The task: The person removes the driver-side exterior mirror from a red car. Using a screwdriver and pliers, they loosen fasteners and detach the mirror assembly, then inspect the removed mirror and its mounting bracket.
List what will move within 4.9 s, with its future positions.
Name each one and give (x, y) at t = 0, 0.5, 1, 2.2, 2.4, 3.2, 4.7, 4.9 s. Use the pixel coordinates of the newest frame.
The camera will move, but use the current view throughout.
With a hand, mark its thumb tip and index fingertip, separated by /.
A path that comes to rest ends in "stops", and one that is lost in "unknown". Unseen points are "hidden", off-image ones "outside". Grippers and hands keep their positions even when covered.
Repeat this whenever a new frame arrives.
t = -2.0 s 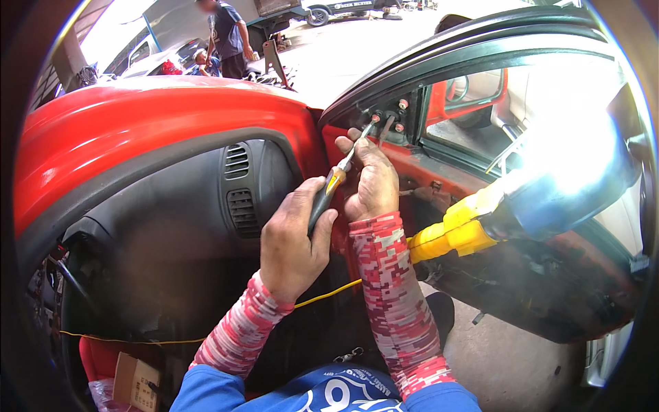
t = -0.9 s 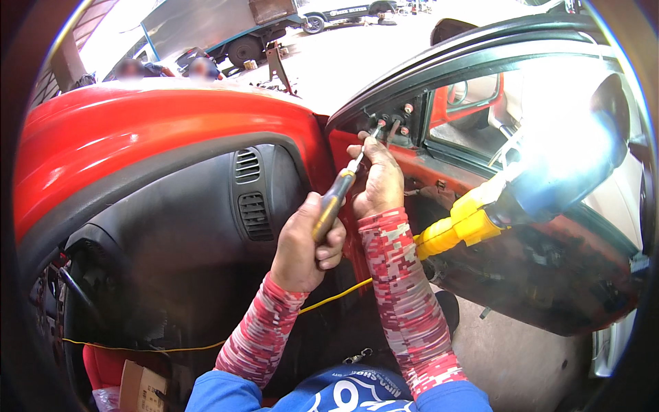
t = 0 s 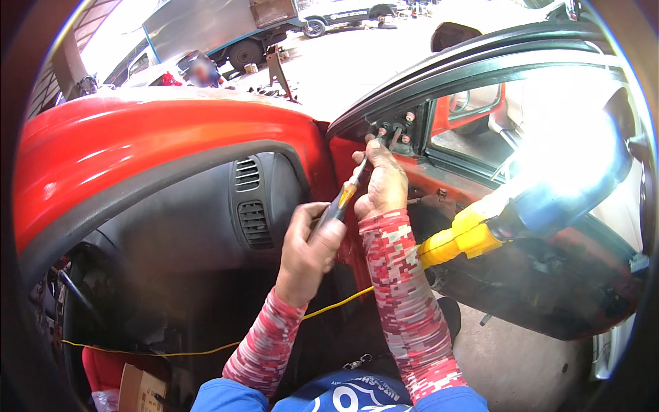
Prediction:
left hand: (333, 221)/(334, 212) (337, 217)/(345, 211) (328, 212)/(344, 205) (332, 213)/(342, 214) (313, 208)/(336, 216) (310, 208)/(334, 212) (321, 202)/(341, 218) (323, 204)/(341, 213)
right hand: (376, 141)/(368, 137) (374, 148)/(366, 141) (374, 140)/(367, 136) (377, 139)/(368, 130) (382, 139)/(374, 134) (387, 135)/(373, 132) stops

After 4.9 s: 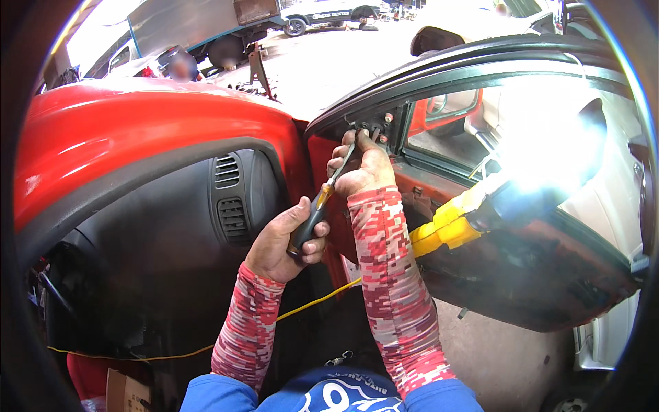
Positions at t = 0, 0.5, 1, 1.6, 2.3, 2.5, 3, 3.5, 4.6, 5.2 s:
screwdriver with black and yellow handle: (325, 192) (318, 188) (300, 210) (313, 281) (340, 149) (342, 94) (267, 188) (350, 313) (350, 189) (358, 197)
left hand: (302, 198)/(319, 207) (300, 196)/(312, 206) (282, 221)/(295, 225) (289, 303)/(316, 288) (346, 149)/(365, 172) (347, 99)/(359, 103) (287, 208)/(284, 199) (367, 357)/(335, 324) (353, 211)/(343, 192) (357, 200)/(358, 206)
right hand: (366, 131)/(355, 131) (363, 128)/(357, 127) (358, 134)/(351, 134) (357, 287)/(355, 271) (603, 275)/(604, 262) (638, 198)/(627, 182) unknown

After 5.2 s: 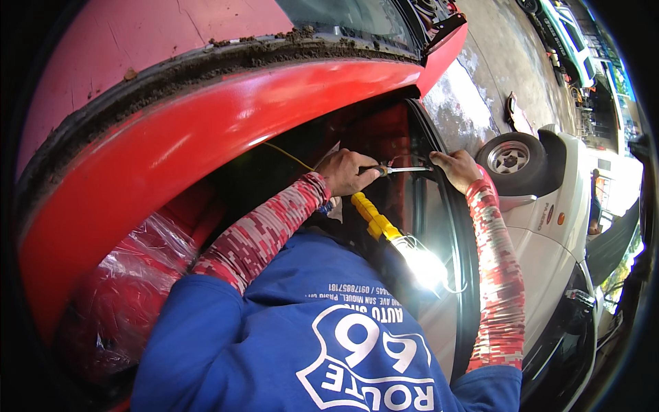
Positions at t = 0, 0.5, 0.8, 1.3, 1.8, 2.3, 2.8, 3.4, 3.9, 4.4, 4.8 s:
screwdriver with black and yellow handle: (380, 170) (375, 151) (381, 159) (388, 166) (382, 173) (384, 172) (383, 172) (383, 174) (381, 173) (381, 170) (382, 166)
left hand: (377, 173)/(375, 170) (378, 158)/(382, 148) (376, 168)/(372, 152) (375, 176)/(387, 157) (379, 181)/(379, 174) (381, 167)/(373, 180) (383, 163)/(381, 172) (380, 168)/(378, 180) (381, 163)/(371, 177) (379, 168)/(371, 169) (380, 165)/(372, 159)
right hand: (432, 155)/(445, 171) (396, 178)/(399, 154) (381, 172)/(389, 163) (429, 182)/(442, 179) (437, 174)/(441, 177) (436, 171)/(441, 177) (436, 171)/(440, 174) (437, 172)/(441, 176) (432, 170)/(443, 176) (432, 160)/(444, 175) (432, 159)/(443, 174)

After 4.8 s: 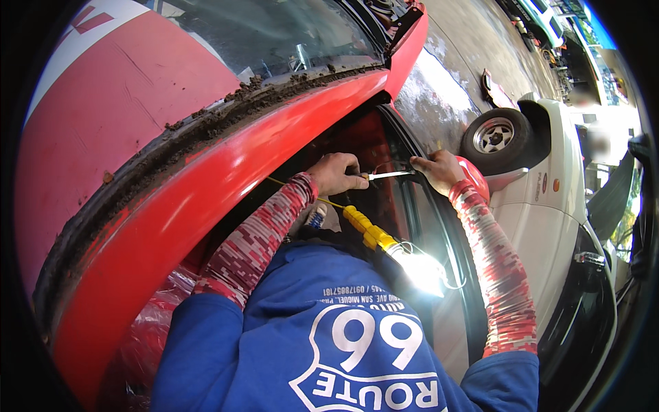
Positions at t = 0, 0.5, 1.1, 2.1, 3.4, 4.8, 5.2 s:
screwdriver with black and yellow handle: (366, 177) (365, 178) (356, 177) (371, 173) (395, 170) stops
left hand: (363, 177)/(355, 172) (363, 182)/(356, 181) (358, 183)/(351, 178) (373, 175)/(368, 179) (406, 178)/(404, 172) stops
right hand: (412, 161)/(426, 172) (403, 167)/(419, 175) (393, 161)/(409, 161) (398, 169)/(407, 168) (407, 153)/(418, 166) unknown

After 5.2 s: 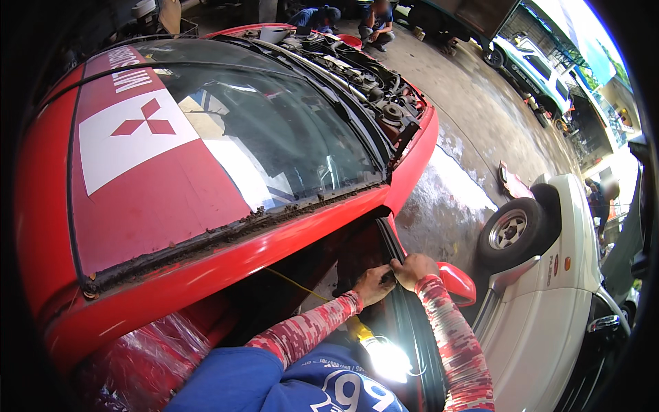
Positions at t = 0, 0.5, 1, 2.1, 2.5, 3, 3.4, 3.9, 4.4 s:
screwdriver with black and yellow handle: (387, 277) (388, 277) (388, 279) (387, 278) (386, 280) (387, 279) (388, 281) (376, 277) (372, 273)
left hand: (396, 279)/(395, 273) (399, 278)/(395, 275) (399, 278)/(395, 273) (397, 276)/(394, 274) (397, 281)/(395, 275) (397, 279)/(395, 271) (396, 280)/(394, 280) (392, 276)/(387, 278) (384, 273)/(379, 282)

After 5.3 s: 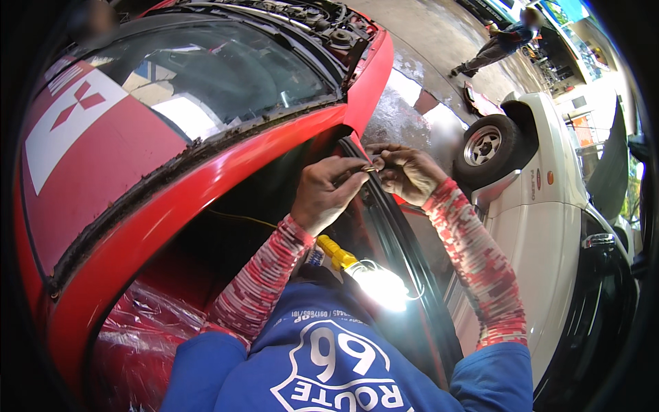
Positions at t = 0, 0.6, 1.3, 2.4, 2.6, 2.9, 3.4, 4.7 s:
screwdriver with black and yellow handle: hidden hidden (277, 235) (327, 212) (328, 211) (328, 209) (326, 211) (320, 208)
red side mirror: hidden hidden (416, 189) (438, 197) (437, 196) (438, 197) (430, 196) (417, 203)
left hand: (362, 174)/(366, 166) (356, 177)/(351, 180) (280, 260)/(276, 234) (323, 219)/(325, 211) (324, 218)/(327, 209) (323, 217)/(327, 208) (322, 219)/(325, 207) (320, 211)/(323, 207)
right hand: (386, 147)/(373, 150) (393, 163)/(380, 153) (428, 201)/(430, 169) (466, 204)/(457, 207) (465, 211)/(462, 211) (454, 223)/(454, 215) (417, 214)/(412, 202) (450, 195)/(444, 208)

